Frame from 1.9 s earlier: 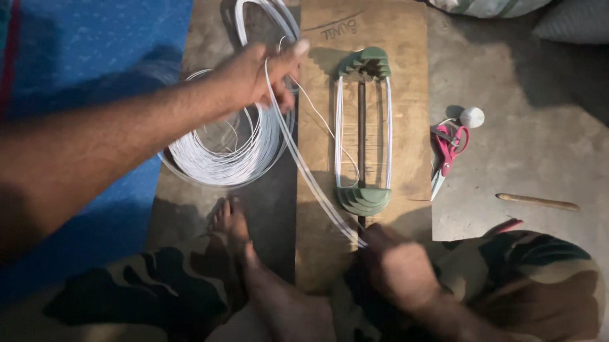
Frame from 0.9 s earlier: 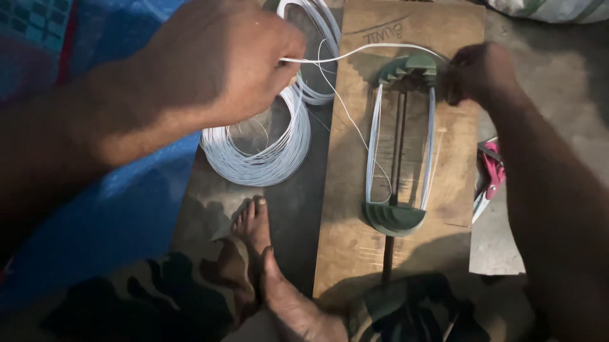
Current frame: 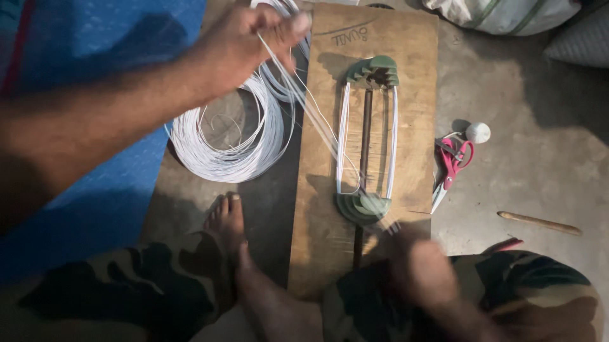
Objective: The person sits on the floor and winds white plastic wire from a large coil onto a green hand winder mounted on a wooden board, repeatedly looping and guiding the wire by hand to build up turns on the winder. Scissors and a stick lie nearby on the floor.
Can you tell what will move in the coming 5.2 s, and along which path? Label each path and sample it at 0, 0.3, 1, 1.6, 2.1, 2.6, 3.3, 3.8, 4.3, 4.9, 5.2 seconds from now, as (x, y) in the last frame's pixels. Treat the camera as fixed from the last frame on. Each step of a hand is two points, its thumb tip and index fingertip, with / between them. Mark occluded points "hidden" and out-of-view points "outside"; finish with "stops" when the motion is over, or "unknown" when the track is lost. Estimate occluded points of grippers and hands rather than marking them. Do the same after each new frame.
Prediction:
white plastic wire strand: (319, 128) (348, 111) (289, 70) (352, 135) (333, 74) (280, 93) (363, 92) (322, 60) (274, 130) (355, 89) (344, 66)
left hand: (303, 33)/(296, 48) (296, 156)/(286, 158) (262, 30)/(262, 28) (305, 102)/(268, 115) (296, 143)/(297, 142) (249, 105)/(252, 96) (295, 95)/(284, 101) (273, 123)/(272, 117) (224, 99)/(234, 94) (273, 30)/(265, 28) (295, 88)/(295, 81)
right hand: (393, 248)/(391, 243) (424, 141)/(430, 147) (326, 111)/(322, 106) (417, 192)/(423, 198) (390, 60)/(399, 70) (319, 102)/(321, 94) (421, 176)/(419, 184) (375, 62)/(376, 65) (335, 183)/(330, 175) (417, 191)/(416, 202) (399, 72)/(406, 81)

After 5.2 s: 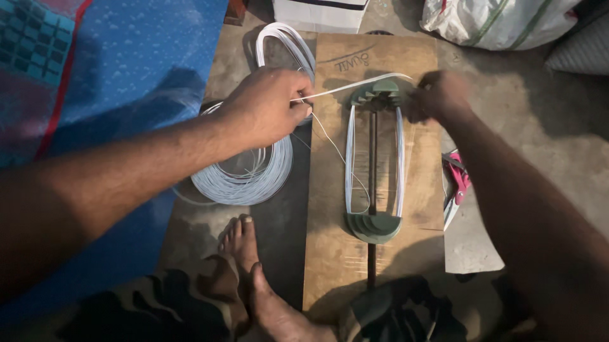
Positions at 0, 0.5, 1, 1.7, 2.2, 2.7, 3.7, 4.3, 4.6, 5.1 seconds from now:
white plastic wire strand: (352, 85) (291, 148) (342, 199) (362, 103) (350, 83) (331, 184) (351, 118) (318, 41) (300, 129) (334, 163)
left hand: (305, 109)/(305, 102) (271, 126)/(270, 122) (285, 182)/(279, 175) (307, 148)/(304, 145) (319, 111)/(326, 121) (308, 155)/(307, 144) (294, 54)/(283, 52) (285, 67)/(269, 58) (280, 98)/(271, 89) (284, 144)/(290, 140)
right hand: (407, 88)/(414, 96) (330, 177)/(325, 168) (395, 264)/(399, 259) (432, 113)/(445, 117) (359, 81)/(372, 75) (360, 270)/(346, 239) (422, 175)/(434, 181) (364, 74)/(381, 69) (351, 166)/(351, 163) (421, 238)/(428, 239)

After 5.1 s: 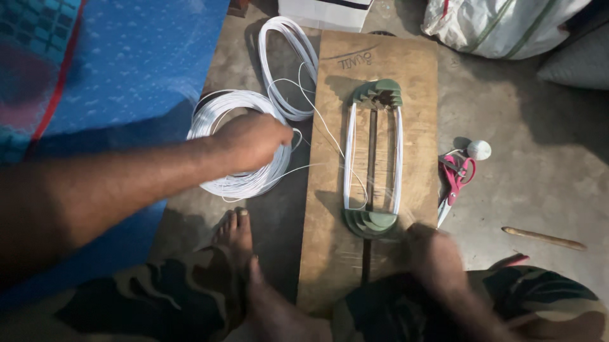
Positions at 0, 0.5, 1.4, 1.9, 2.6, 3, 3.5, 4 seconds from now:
white plastic wire strand: (324, 164) (347, 87) (309, 182) (337, 140) (347, 140) (350, 144) (343, 95) (333, 93)
left hand: (277, 144)/(283, 141) (255, 76)/(274, 66) (311, 105)/(305, 92) (268, 158)/(257, 126) (344, 249)/(343, 205) (339, 243)/(326, 238) outside/(250, 19) (290, 48)/(286, 54)
right hand: (402, 238)/(408, 239) (451, 88)/(458, 95) (350, 280)/(342, 263) (414, 199)/(413, 206) (404, 178)/(409, 183) (408, 177)/(415, 180) (434, 115)/(443, 119) (381, 83)/(390, 72)

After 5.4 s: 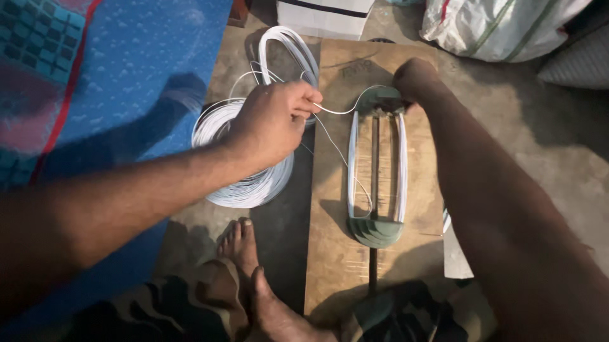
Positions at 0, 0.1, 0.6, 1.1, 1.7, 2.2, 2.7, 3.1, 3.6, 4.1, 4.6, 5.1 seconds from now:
white plastic wire strand: (344, 112) (340, 107) (325, 178) (304, 170) (310, 202) (333, 142) (330, 114) (296, 152) (322, 181) (328, 159) (332, 105) (288, 135)
left hand: (301, 114)/(315, 101) (296, 117)/(308, 104) (281, 169)/(308, 157) (288, 169)/(298, 163) (264, 114)/(264, 125) (247, 47)/(253, 59) (283, 61)/(290, 74) (279, 101)/(281, 109) (262, 150)/(266, 126) (240, 164)/(238, 156) (286, 97)/(279, 88) (269, 125)/(264, 109)
right hand: (385, 82)/(390, 82) (375, 81)/(384, 81) (325, 226)/(320, 215) (314, 201)/(311, 174) (357, 287)/(350, 269) (437, 161)/(442, 162) (372, 84)/(383, 87) (342, 190)/(341, 190) (369, 265)/(371, 258) (411, 170)/(419, 173) (392, 85)/(393, 92) (331, 154)/(329, 151)

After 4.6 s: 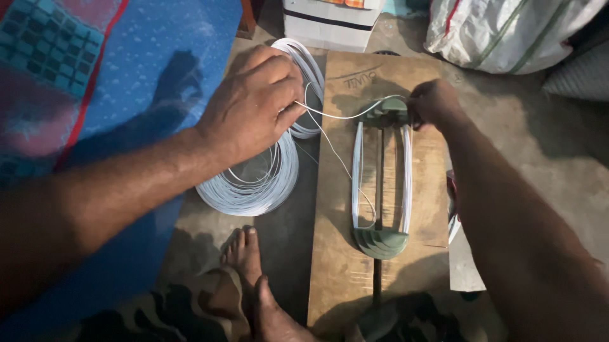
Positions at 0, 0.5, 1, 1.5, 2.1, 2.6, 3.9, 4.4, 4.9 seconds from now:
white plastic wire strand: (344, 118) (299, 148) (343, 201) (345, 139) (327, 111) (298, 215) (326, 137) (326, 216) (343, 181)
left hand: (300, 112)/(294, 103) (281, 138)/(277, 122) (299, 167)/(289, 164) (256, 88)/(264, 78) (282, 125)/(290, 115) (303, 136)/(291, 132) (304, 125)/(288, 116) (315, 171)/(311, 161) (294, 153)/(300, 148)
right hand: (404, 98)/(405, 105) (342, 167)/(340, 165) (402, 297)/(396, 282) (435, 162)/(447, 163) (365, 96)/(374, 92) (349, 300)/(337, 278) (350, 107)/(357, 99) (351, 298)/(351, 284) (402, 237)/(408, 242)

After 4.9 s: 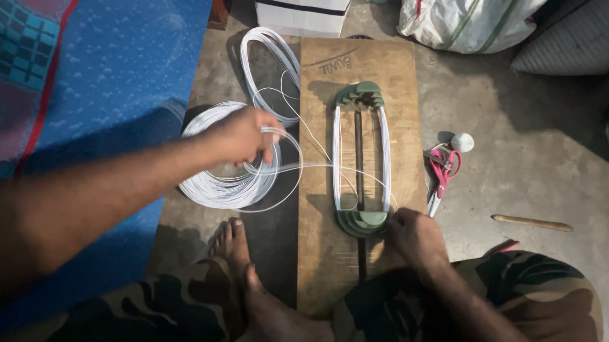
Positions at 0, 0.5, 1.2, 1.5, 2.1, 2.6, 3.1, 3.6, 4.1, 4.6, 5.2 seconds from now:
white plastic wire strand: (328, 166) (338, 136) (320, 86) (298, 103) (275, 168) (291, 181) (331, 141) (295, 100) (285, 207) (329, 165) (331, 92)
left hand: (276, 141)/(282, 135) (277, 95)/(293, 71) (270, 98)/(261, 96) (263, 114)/(263, 108) (257, 135)/(258, 132) (247, 147)/(259, 139) (254, 93)/(269, 86) (266, 82)/(248, 85) (253, 131)/(251, 127) (261, 179)/(245, 173) (281, 117)/(275, 109)
right hand: (391, 217)/(397, 221) (412, 169)/(418, 171) (380, 86)/(385, 94) (342, 79)/(350, 73) (320, 205)/(322, 206) (385, 254)/(386, 244) (426, 106)/(430, 108) (332, 76)/(339, 75) (339, 283)/(328, 267) (389, 195)/(393, 199) (389, 85)/(394, 89)

